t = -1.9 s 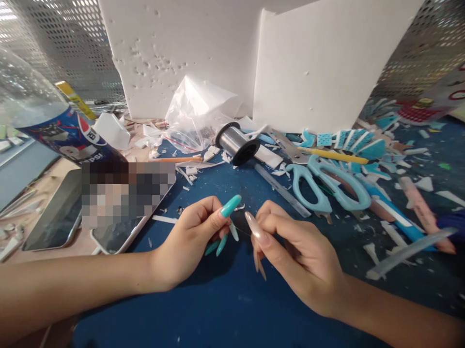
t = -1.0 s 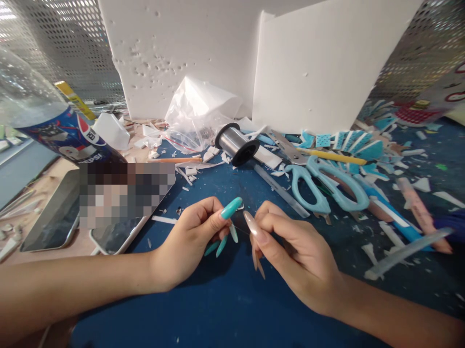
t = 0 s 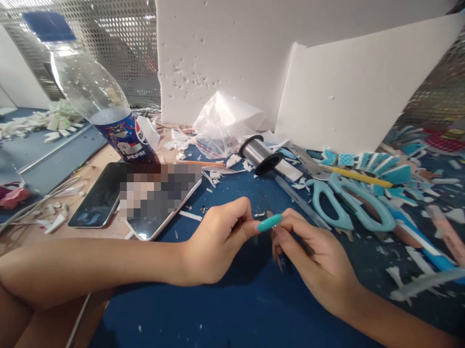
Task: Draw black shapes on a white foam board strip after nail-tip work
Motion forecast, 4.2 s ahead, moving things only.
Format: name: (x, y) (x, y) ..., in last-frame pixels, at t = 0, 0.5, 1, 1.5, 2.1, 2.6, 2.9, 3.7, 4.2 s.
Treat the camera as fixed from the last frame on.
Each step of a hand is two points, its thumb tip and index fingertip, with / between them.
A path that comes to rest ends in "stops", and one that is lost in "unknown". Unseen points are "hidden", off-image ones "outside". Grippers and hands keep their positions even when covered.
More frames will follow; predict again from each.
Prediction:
short piece of thin metal wire: (270, 229) (272, 233) (265, 237) (268, 220) (280, 208) (277, 207) (277, 207) (273, 223) (264, 226)
left hand: (262, 219)/(241, 233) (259, 218)/(248, 240) (257, 225)/(242, 240) (243, 210)/(246, 219) (235, 215)/(233, 223) (237, 221)/(237, 226) (241, 220)/(234, 226) (251, 228)/(251, 244) (245, 204)/(241, 225)
right hand: (273, 226)/(279, 256) (269, 226)/(273, 254) (270, 236)/(271, 260) (280, 227)/(281, 249) (286, 212)/(286, 239) (284, 213)/(285, 241) (283, 214)/(284, 241) (283, 219)/(288, 246) (281, 229)/(289, 257)

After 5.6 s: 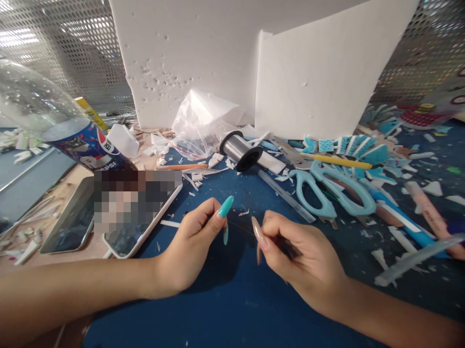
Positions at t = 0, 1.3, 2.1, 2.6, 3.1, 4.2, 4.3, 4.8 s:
short piece of thin metal wire: (243, 228) (242, 230) (240, 233) (245, 230) (246, 219) (256, 207) stops
left hand: (226, 206)/(219, 231) (231, 211)/(223, 228) (231, 213)/(223, 233) (233, 217)/(228, 234) (229, 227)/(223, 248) (221, 211)/(216, 212) (219, 214)/(219, 216) (221, 206)/(217, 214)
right hand: (258, 234)/(270, 261) (258, 239)/(270, 267) (253, 244)/(269, 271) (255, 234)/(274, 259) (248, 234)/(256, 259) (266, 205)/(266, 232) stops

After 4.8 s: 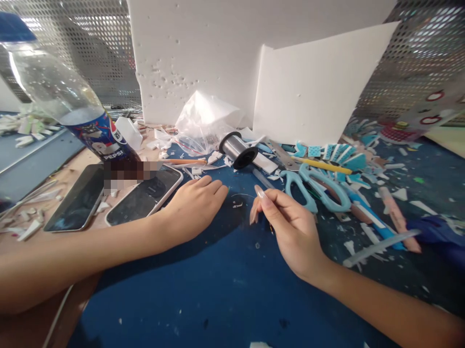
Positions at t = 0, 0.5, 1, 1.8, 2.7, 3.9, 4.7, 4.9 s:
short piece of thin metal wire: (249, 197) (249, 203) (240, 206) (237, 212) stops
left hand: (219, 197)/(214, 205) (225, 207)/(222, 226) (228, 197)/(219, 222) (225, 198)/(219, 217) stops
right hand: (260, 195)/(258, 217) (267, 202)/(260, 223) (263, 212)/(252, 222) (260, 221)/(250, 231) (260, 220)/(250, 230) (260, 218)/(249, 230) (257, 217)/(255, 236) (255, 218)/(253, 236)

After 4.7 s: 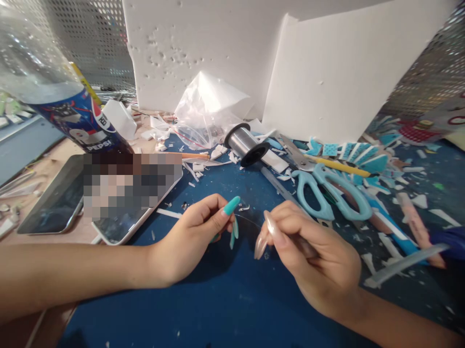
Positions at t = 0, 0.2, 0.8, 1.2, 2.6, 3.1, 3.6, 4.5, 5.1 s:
short piece of thin metal wire: (249, 220) (249, 221) (248, 223) (248, 225) (256, 223) (259, 220) (266, 208) (261, 207) (259, 214)
left hand: (233, 204)/(228, 226) (234, 205)/(228, 225) (241, 207)/(228, 223) (236, 209)/(217, 228) (231, 222)/(229, 242) (251, 249)/(237, 236) (220, 218)/(204, 221) (217, 201)/(207, 209) (239, 197)/(220, 224)
right hand: (272, 230)/(270, 254) (269, 230)/(267, 255) (263, 227)/(269, 260) (262, 223)/(268, 253) (266, 229)/(248, 204) (265, 217)/(270, 248) (275, 203)/(271, 232) (271, 205)/(273, 237) (277, 213)/(275, 244)

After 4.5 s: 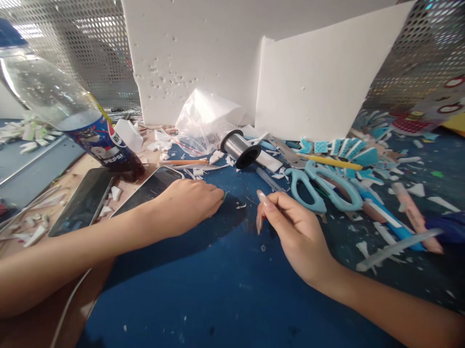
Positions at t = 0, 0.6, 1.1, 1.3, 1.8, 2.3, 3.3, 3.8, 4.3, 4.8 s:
short piece of thin metal wire: (253, 201) (250, 207) (244, 216) stops
left hand: (216, 200)/(208, 208) (232, 194)/(217, 218) (234, 207)/(214, 223) (233, 209)/(215, 224) (234, 210)/(215, 223) (234, 212)/(211, 221) (233, 221)/(207, 221) (234, 220)/(207, 220) (234, 220)/(208, 222) (236, 218)/(215, 224)
right hand: (260, 198)/(265, 227) (264, 204)/(265, 232) (255, 214)/(260, 238) (254, 214)/(257, 238) (253, 215)/(257, 238) (252, 214)/(258, 238) (253, 213)/(258, 238) (256, 214)/(261, 244) (254, 216)/(262, 245) (255, 212)/(259, 238)

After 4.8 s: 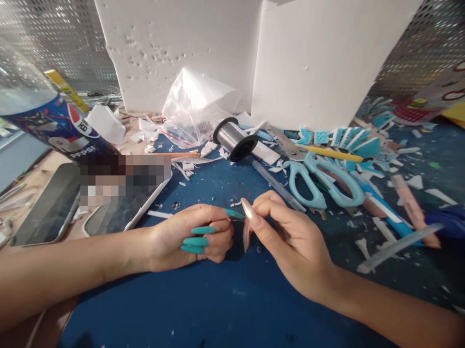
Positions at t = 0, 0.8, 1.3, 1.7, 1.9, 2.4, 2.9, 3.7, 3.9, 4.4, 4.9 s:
left hand: (229, 218)/(205, 228) (229, 215)/(197, 224) (229, 217)/(196, 224) (228, 217)/(196, 224) (230, 218)/(197, 224) (229, 218)/(193, 224) (230, 218)/(194, 224) (234, 213)/(203, 227) (239, 209)/(211, 232) (248, 220)/(226, 253) (240, 211)/(223, 237)
right hand: (250, 213)/(255, 242) (253, 213)/(257, 245) (251, 214)/(256, 246) (248, 213)/(255, 246) (249, 214)/(255, 247) (252, 216)/(257, 249) (251, 215)/(255, 245) (248, 212)/(254, 243) (247, 211)/(252, 239) (245, 210)/(246, 230) (263, 208)/(260, 235)

